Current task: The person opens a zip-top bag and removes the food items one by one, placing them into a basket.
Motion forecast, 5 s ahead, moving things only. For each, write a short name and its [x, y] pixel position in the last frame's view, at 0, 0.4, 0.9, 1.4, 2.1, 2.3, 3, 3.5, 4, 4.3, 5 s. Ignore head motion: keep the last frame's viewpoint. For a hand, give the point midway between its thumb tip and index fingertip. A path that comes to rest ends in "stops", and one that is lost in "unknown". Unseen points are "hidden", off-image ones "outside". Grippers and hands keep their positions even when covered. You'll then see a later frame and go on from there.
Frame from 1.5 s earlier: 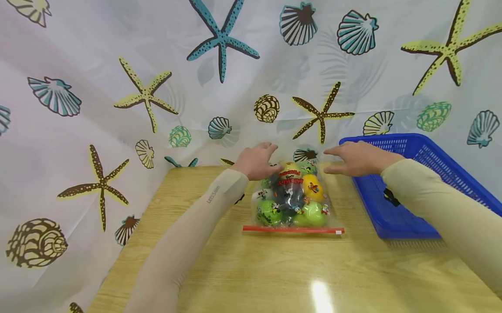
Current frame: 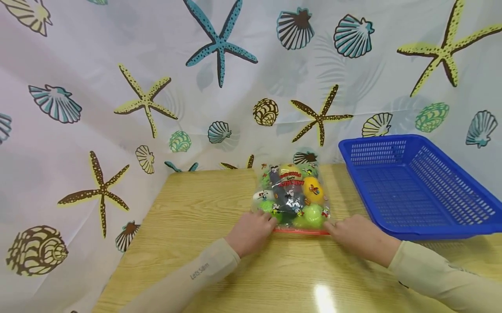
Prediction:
clear zip-top bag with red seal: [292, 199] [292, 199] [293, 191] [292, 184] [291, 185] [290, 185] [297, 190] [296, 190] [293, 189] stops
light green pear: [311, 216] [311, 216] [311, 201] [310, 179] [305, 168] [299, 168] [306, 177] [303, 175] [300, 173] [294, 170] [292, 170]
bumpy round green vegetable: [270, 210] [270, 209] [271, 194] [266, 183] [264, 176] [262, 176] [256, 170] [259, 170] [260, 172] [261, 174] [263, 177]
white radish with green leaves: [263, 197] [263, 195] [268, 197] [274, 200] [272, 201] [271, 201] [277, 205] [277, 208] [274, 204] [270, 203] [270, 202]
left hand: [271, 222] [269, 220] [263, 203] unknown
right hand: [334, 226] [332, 225] [336, 205] [337, 171] [331, 153] [330, 155] stops

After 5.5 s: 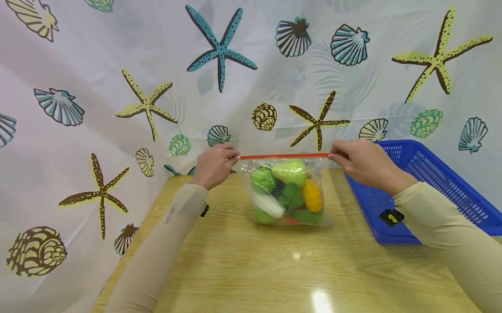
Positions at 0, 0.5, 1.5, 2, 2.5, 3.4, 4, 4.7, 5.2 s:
clear zip-top bag with red seal: [289, 190] [289, 190] [291, 192] [294, 196] stops
light green pear: [291, 172] [293, 172] [296, 177] [298, 179] [303, 181] [303, 181] [306, 170] [373, 163] [392, 185]
bumpy round green vegetable: [263, 179] [265, 179] [270, 180] [274, 182] [276, 183] stops
white radish with green leaves: [269, 205] [271, 204] [278, 210] [283, 213] stops
dark avocado: hidden hidden [288, 198] [293, 199] [295, 201] hidden hidden [298, 202] [298, 202]
left hand: [243, 158] [241, 159] [276, 185] [282, 187] [283, 187] [277, 188] [279, 194] stops
right hand: [328, 159] [329, 157] [314, 158] [305, 161] [304, 163] [296, 179] [301, 170] [364, 158] [377, 174]

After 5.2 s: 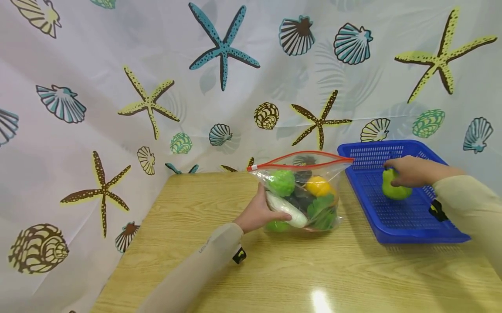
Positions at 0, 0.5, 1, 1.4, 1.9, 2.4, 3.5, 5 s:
light green pear: [396, 184] [408, 205] stops
bumpy round green vegetable: [282, 183] [282, 183] [282, 183] [282, 183] [283, 182] [286, 176] [317, 135] [380, 190]
right hand: [379, 173] [334, 151] [301, 163] [289, 175] [281, 180] [284, 174] [316, 136] [334, 148]

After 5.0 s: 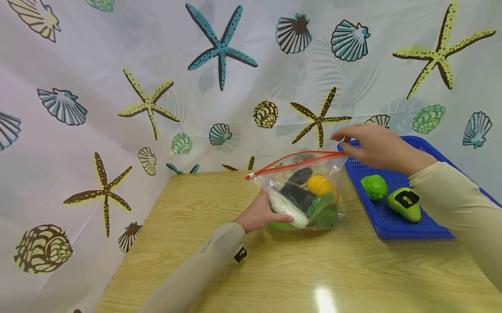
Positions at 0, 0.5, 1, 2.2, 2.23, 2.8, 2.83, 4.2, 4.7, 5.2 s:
white radish with green leaves: [289, 210] [289, 210] [289, 210] [292, 213] [291, 213] [288, 206] [288, 205] [332, 124] [397, 96] [396, 158]
right hand: [333, 146] [303, 163] [296, 178] [281, 196] [281, 196] [279, 185] [280, 184] [336, 115] [400, 91] [381, 149]

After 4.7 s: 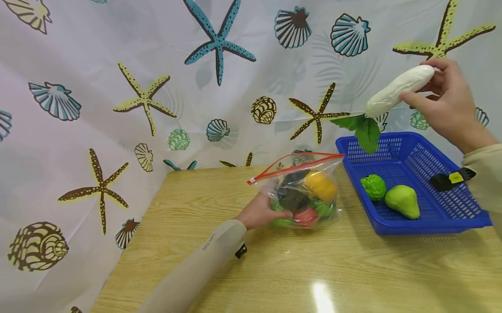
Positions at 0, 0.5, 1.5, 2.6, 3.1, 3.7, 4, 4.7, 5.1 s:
white radish with green leaves: [398, 91] [395, 154] hidden [387, 171] stops
long dark eggplant: [295, 178] [295, 178] [295, 178] [294, 178] [294, 178] [295, 174] [301, 164] [366, 127] [398, 142]
right hand: [400, 87] [379, 146] [314, 151] [298, 171] [299, 173] [297, 167] [306, 157] [383, 123] [406, 138]

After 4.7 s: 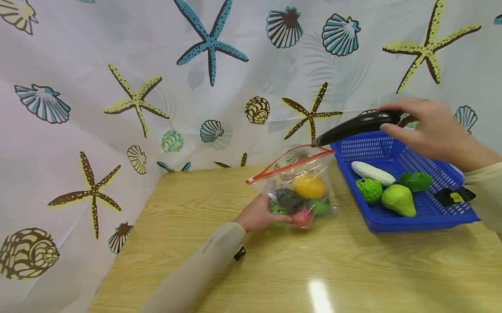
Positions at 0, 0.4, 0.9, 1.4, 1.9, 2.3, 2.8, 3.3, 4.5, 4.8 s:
long dark eggplant: [357, 126] [389, 140] [377, 173] [368, 177] stops
dark avocado: [289, 200] [289, 200] [289, 200] [289, 200] [289, 200] [289, 200] [289, 200] [291, 200] [285, 176] [287, 171]
right hand: [374, 121] [397, 136] [386, 165] [360, 155] [302, 160] [291, 173] [288, 186] [286, 196] [278, 176] [279, 168]

